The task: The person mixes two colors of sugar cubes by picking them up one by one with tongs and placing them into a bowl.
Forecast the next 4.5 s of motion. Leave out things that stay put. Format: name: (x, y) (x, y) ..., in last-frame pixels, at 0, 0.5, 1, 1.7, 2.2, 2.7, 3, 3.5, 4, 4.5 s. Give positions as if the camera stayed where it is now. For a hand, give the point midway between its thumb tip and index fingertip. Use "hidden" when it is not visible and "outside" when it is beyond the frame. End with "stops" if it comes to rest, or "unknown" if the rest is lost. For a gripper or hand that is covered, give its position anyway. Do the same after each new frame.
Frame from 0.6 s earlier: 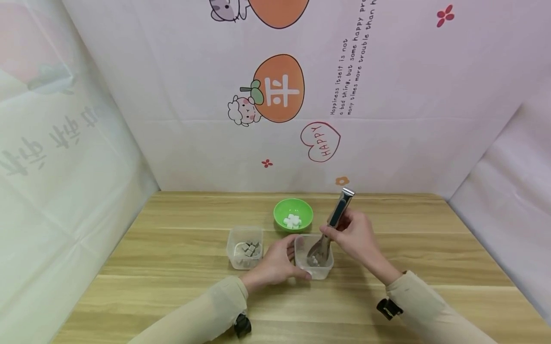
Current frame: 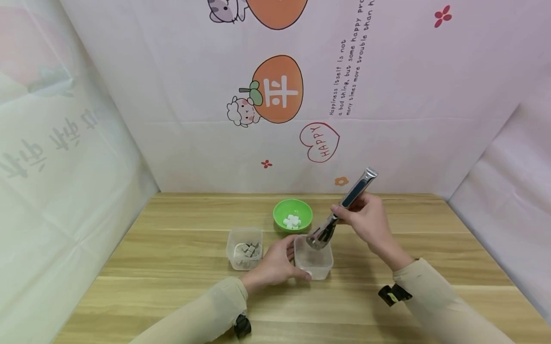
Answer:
metal tongs with dark grip: (343, 208) (338, 187) (328, 186) (344, 202) (335, 229) (330, 230) (333, 229) (333, 230) (338, 227) (348, 208)
right hand: (341, 207) (337, 186) (328, 185) (341, 201) (334, 228) (329, 232) (333, 228) (333, 231) (337, 225) (346, 206)

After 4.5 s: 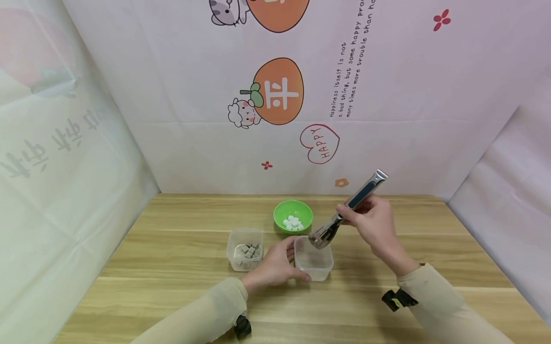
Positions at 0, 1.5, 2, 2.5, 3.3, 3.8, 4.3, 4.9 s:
metal tongs with dark grip: (348, 209) (332, 185) (343, 205) (342, 225) (329, 230) (332, 228) (330, 232) (342, 219)
right hand: (346, 207) (332, 183) (340, 202) (340, 223) (327, 230) (331, 227) (329, 231) (341, 218)

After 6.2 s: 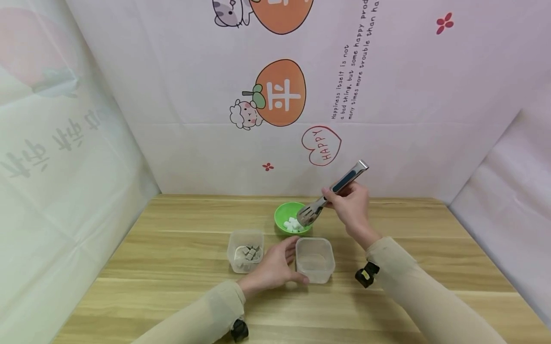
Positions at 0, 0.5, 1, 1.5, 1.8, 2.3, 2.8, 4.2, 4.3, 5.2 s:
metal tongs with dark grip: (332, 192) (329, 193) (338, 194) (360, 204) (384, 216) (410, 245) (413, 270) (397, 290) (398, 291) (394, 277)
clear square plastic container: (315, 260) (315, 259) (315, 260) (315, 260) (315, 260) (319, 261) (327, 261) (351, 258) stops
left hand: (310, 257) (310, 258) (310, 258) (310, 258) (310, 259) (314, 259) (322, 259) (344, 254) (341, 250) (242, 232)
right hand: (332, 190) (329, 191) (337, 190) (358, 200) (378, 212) (400, 241) (403, 264) (392, 283) (392, 283) (386, 270)

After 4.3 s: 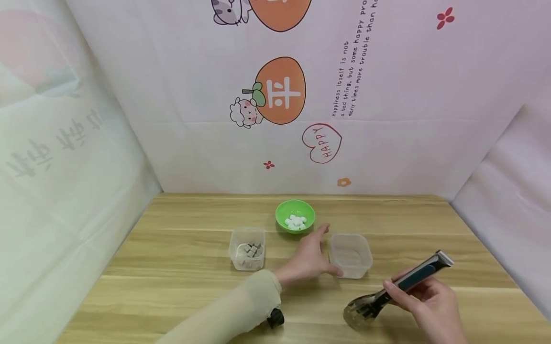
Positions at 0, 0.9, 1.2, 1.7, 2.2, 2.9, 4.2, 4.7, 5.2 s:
metal tongs with dark grip: (399, 288) (394, 274) (393, 269) (385, 261) (373, 255) (357, 242) (297, 211) (288, 220) (282, 223)
clear plastic container of brown sugar cubes: (248, 249) (248, 249) (248, 249) (247, 249) (247, 249) (253, 251) (266, 252) stops
left hand: (342, 248) (243, 230) (240, 238) (244, 243) (246, 245) (252, 247) (266, 249) stops
right hand: (392, 281) (387, 267) (386, 261) (379, 256) (367, 249) (351, 237) (296, 210) (289, 217) (280, 221)

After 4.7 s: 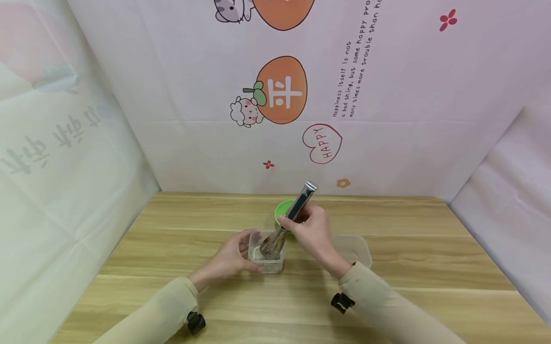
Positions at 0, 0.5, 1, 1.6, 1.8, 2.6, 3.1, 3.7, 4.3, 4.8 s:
metal tongs with dark grip: (288, 221) (282, 224) (284, 221) (312, 190) (319, 186) (318, 189) (299, 199) (278, 224) (279, 227) (290, 214)
right hand: (289, 218) (281, 222) (283, 220) (310, 186) (318, 181) (319, 186) (298, 197) (277, 225) (277, 228) (289, 210)

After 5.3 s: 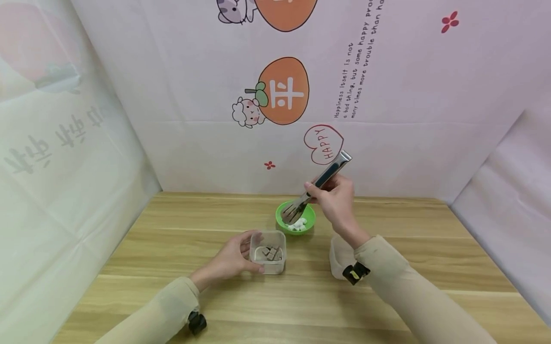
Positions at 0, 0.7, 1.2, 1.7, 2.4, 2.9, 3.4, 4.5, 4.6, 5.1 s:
metal tongs with dark grip: (316, 187) (319, 190) (311, 198) (287, 218) (278, 225) (286, 218) (298, 200) (326, 186) (326, 187) (314, 193)
right hand: (314, 185) (319, 187) (308, 197) (284, 218) (276, 227) (283, 217) (297, 197) (327, 182) (327, 183) (313, 192)

